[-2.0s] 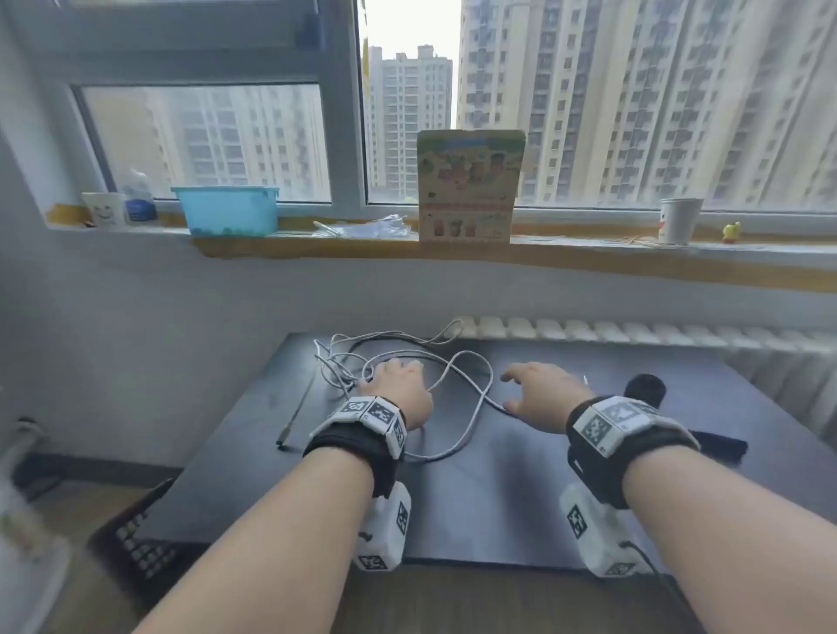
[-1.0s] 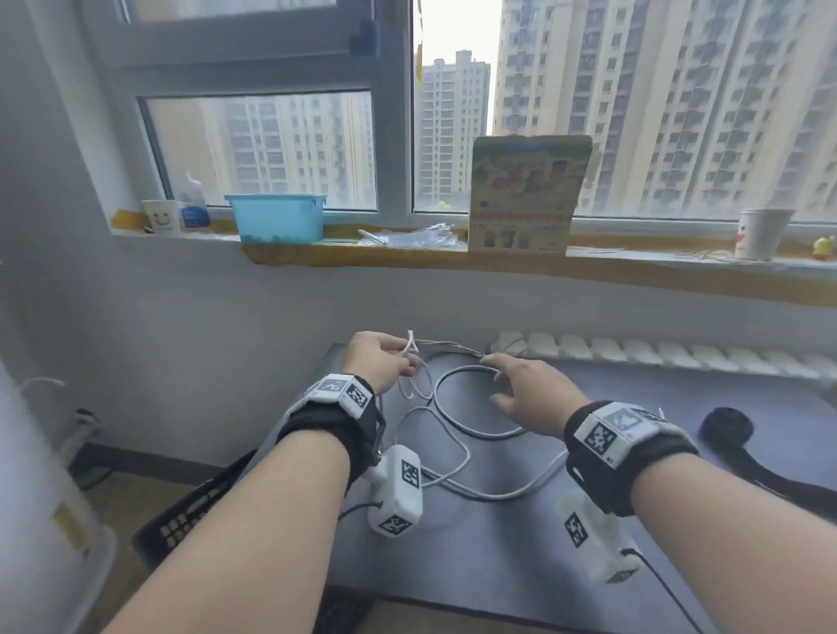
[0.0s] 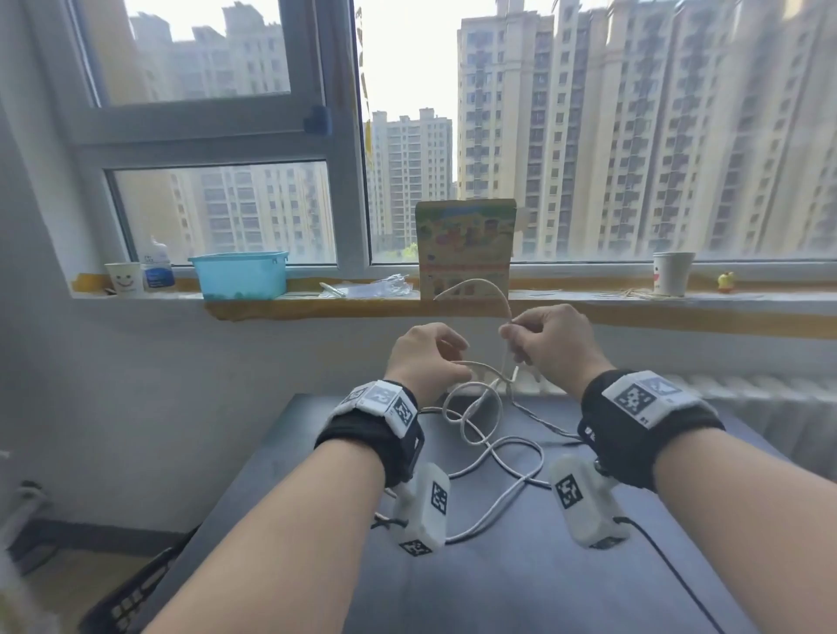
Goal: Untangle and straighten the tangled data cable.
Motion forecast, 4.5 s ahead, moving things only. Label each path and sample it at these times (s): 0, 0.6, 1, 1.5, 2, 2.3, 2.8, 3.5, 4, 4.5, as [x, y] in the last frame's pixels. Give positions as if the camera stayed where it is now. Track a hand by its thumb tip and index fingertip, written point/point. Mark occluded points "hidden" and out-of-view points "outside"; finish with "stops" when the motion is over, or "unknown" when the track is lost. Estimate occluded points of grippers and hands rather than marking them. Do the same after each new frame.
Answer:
white data cable: [481, 425] [486, 439] [457, 459] [491, 446] [485, 446] [484, 438] [484, 439] [482, 434] [487, 436] [500, 432]
left hand: [468, 374]/[467, 348] [457, 336]/[473, 338] [414, 352]/[439, 352] [471, 380]/[473, 373] [421, 322]/[430, 330] [449, 338]/[454, 346] [447, 360]/[447, 373] [439, 381]/[447, 386] [465, 373]/[470, 381] [443, 374]/[447, 380]
right hand: [504, 323]/[504, 341] [514, 382]/[496, 390] [455, 472]/[463, 468] [479, 400]/[468, 376] [493, 397]/[504, 414] [482, 401]/[486, 389] [496, 381]/[502, 375] [537, 336]/[522, 338] [493, 363]/[492, 359] [540, 345]/[533, 347]

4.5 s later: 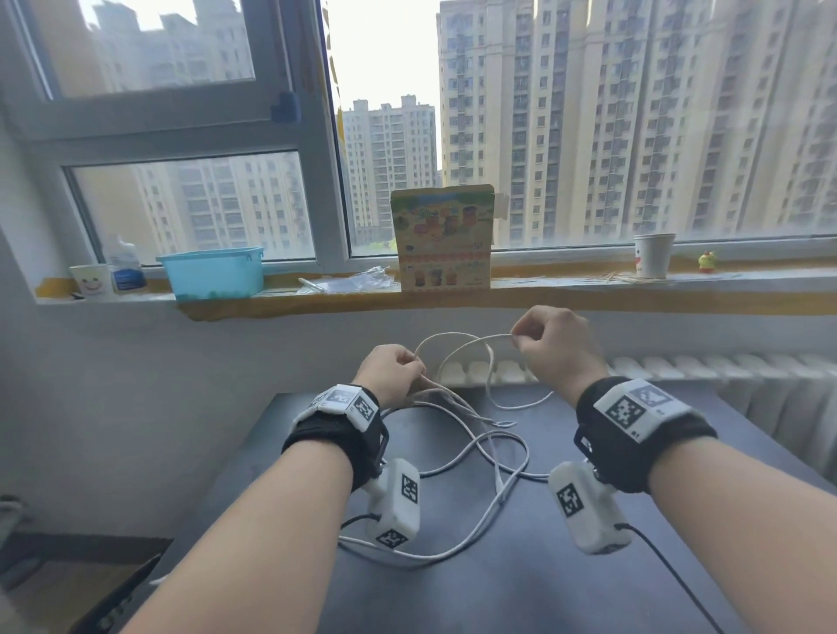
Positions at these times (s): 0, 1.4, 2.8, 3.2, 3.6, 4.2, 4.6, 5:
white data cable: [481, 425] [481, 431] [478, 442] [485, 430] [477, 427] [474, 417] [477, 432] [480, 431]
left hand: [423, 368]/[426, 374] [466, 392]/[465, 382] [422, 356]/[423, 349] [449, 347]/[461, 360] [433, 324]/[451, 326] [415, 300]/[419, 317] [403, 290]/[412, 296] [327, 307]/[337, 305]
right hand: [519, 334]/[512, 337] [482, 351]/[472, 353] [508, 372]/[501, 387] [521, 348]/[508, 361] [519, 372]/[526, 359] [532, 342]/[531, 364] [453, 386]/[457, 376] [535, 368]/[539, 385]

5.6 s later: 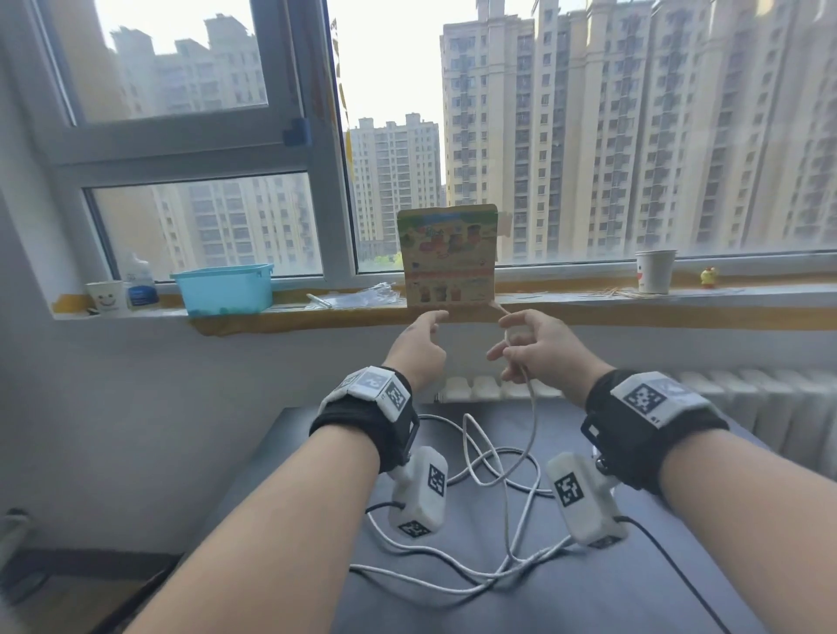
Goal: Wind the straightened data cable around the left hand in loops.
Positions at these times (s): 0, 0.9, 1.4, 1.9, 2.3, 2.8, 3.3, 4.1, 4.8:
white data cable: [504, 473] [475, 473] [487, 477] [493, 482] [482, 460] [482, 463] [494, 465] [489, 486] [491, 472]
left hand: [424, 354]/[444, 312] [428, 320]/[454, 344] [429, 323]/[434, 295] [425, 332]/[430, 306] [431, 345]/[436, 321] [459, 342]/[457, 384] [475, 323]/[501, 347] [437, 310]/[436, 289] [450, 360]/[462, 364]
right hand: [510, 350]/[500, 326] [456, 351]/[444, 368] [433, 399]/[430, 419] [449, 389]/[447, 395] [468, 356]/[461, 350] [470, 342]/[472, 340] [472, 366]/[451, 372] [425, 429]/[431, 449] [468, 360]/[470, 388]

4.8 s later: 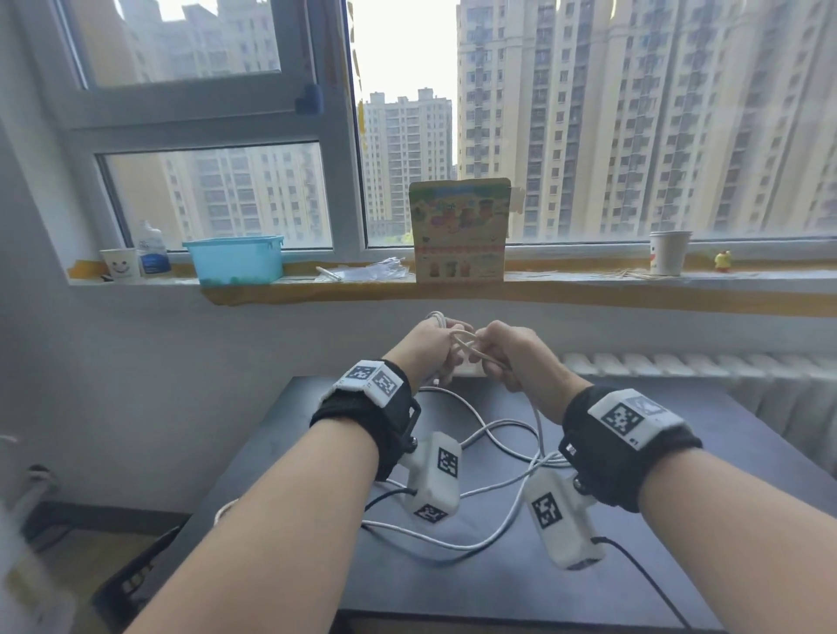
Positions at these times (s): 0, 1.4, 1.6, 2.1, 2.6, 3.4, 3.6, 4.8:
left hand: [458, 331]/[470, 334] [445, 339]/[452, 354] [465, 359]/[464, 382] [475, 338]/[502, 354] [451, 282]/[475, 269] [445, 332]/[452, 321] [442, 340]/[446, 334] [474, 340]/[472, 383]
right hand: [476, 329]/[477, 355] [497, 381]/[497, 392] [495, 354]/[487, 341] [462, 328]/[447, 331] [441, 396]/[440, 405] [454, 378]/[448, 381] [457, 384]/[457, 384] [469, 377]/[470, 383]

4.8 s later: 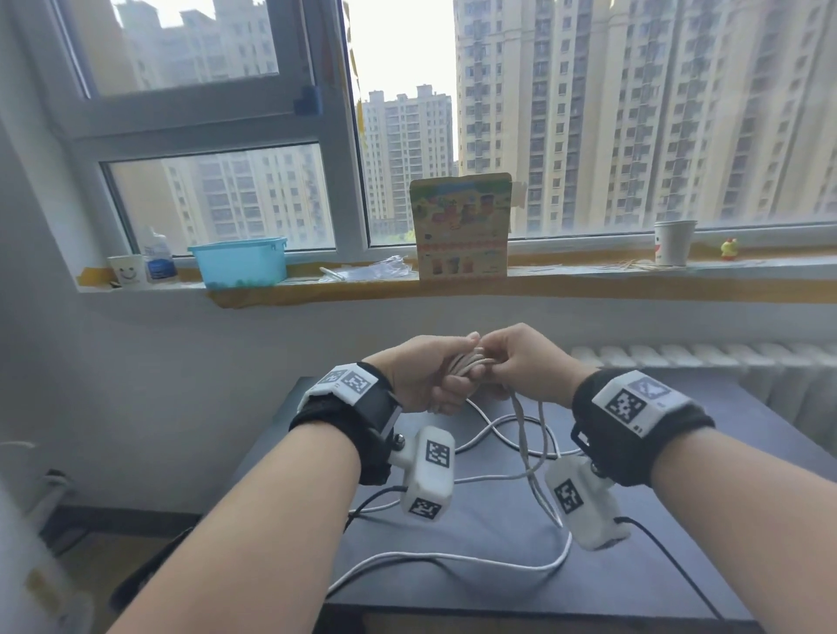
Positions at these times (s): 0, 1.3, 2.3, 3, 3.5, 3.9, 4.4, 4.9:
white data cable: [510, 429] [497, 423] [485, 416] [495, 425] [489, 417] [496, 423] [473, 395] [479, 396]
left hand: [478, 336]/[476, 378] [444, 301]/[465, 324] [462, 329]/[466, 355] [457, 326]/[461, 351] [480, 331]/[486, 359] [436, 305]/[449, 321] [451, 316]/[457, 333] [463, 314]/[471, 332]
right hand: [474, 373]/[475, 379] [474, 333]/[467, 330] [499, 297]/[487, 313] [485, 311]/[495, 334] [483, 317]/[475, 312] [493, 317]/[492, 338] [502, 286]/[513, 290] [502, 279]/[514, 277]

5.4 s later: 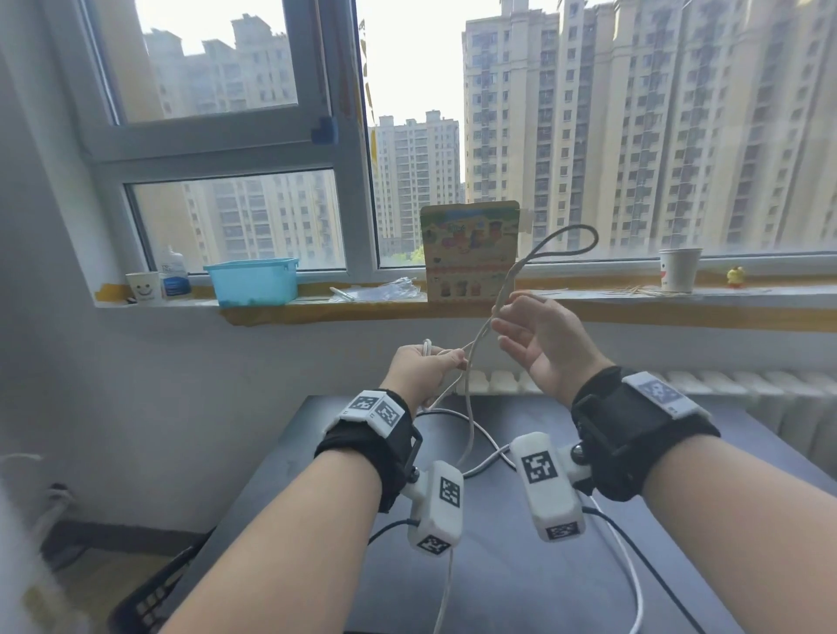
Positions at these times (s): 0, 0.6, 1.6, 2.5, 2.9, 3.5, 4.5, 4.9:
white data cable: [471, 418] [496, 448] [510, 443] [502, 451] [499, 445] [503, 365] [497, 450] [480, 449]
left hand: [462, 351]/[467, 367] [452, 331]/[455, 363] [485, 354]/[487, 404] [452, 323]/[452, 349] [423, 273]/[426, 297] [425, 291]/[444, 300] [346, 279]/[374, 277] [405, 290]/[436, 301]
right hand: [502, 306]/[506, 297] [528, 374]/[515, 335] [490, 384]/[473, 388] [528, 365]/[525, 377] [558, 402]/[547, 405] [474, 418]/[444, 391] [560, 408]/[554, 413] [486, 439]/[475, 412]

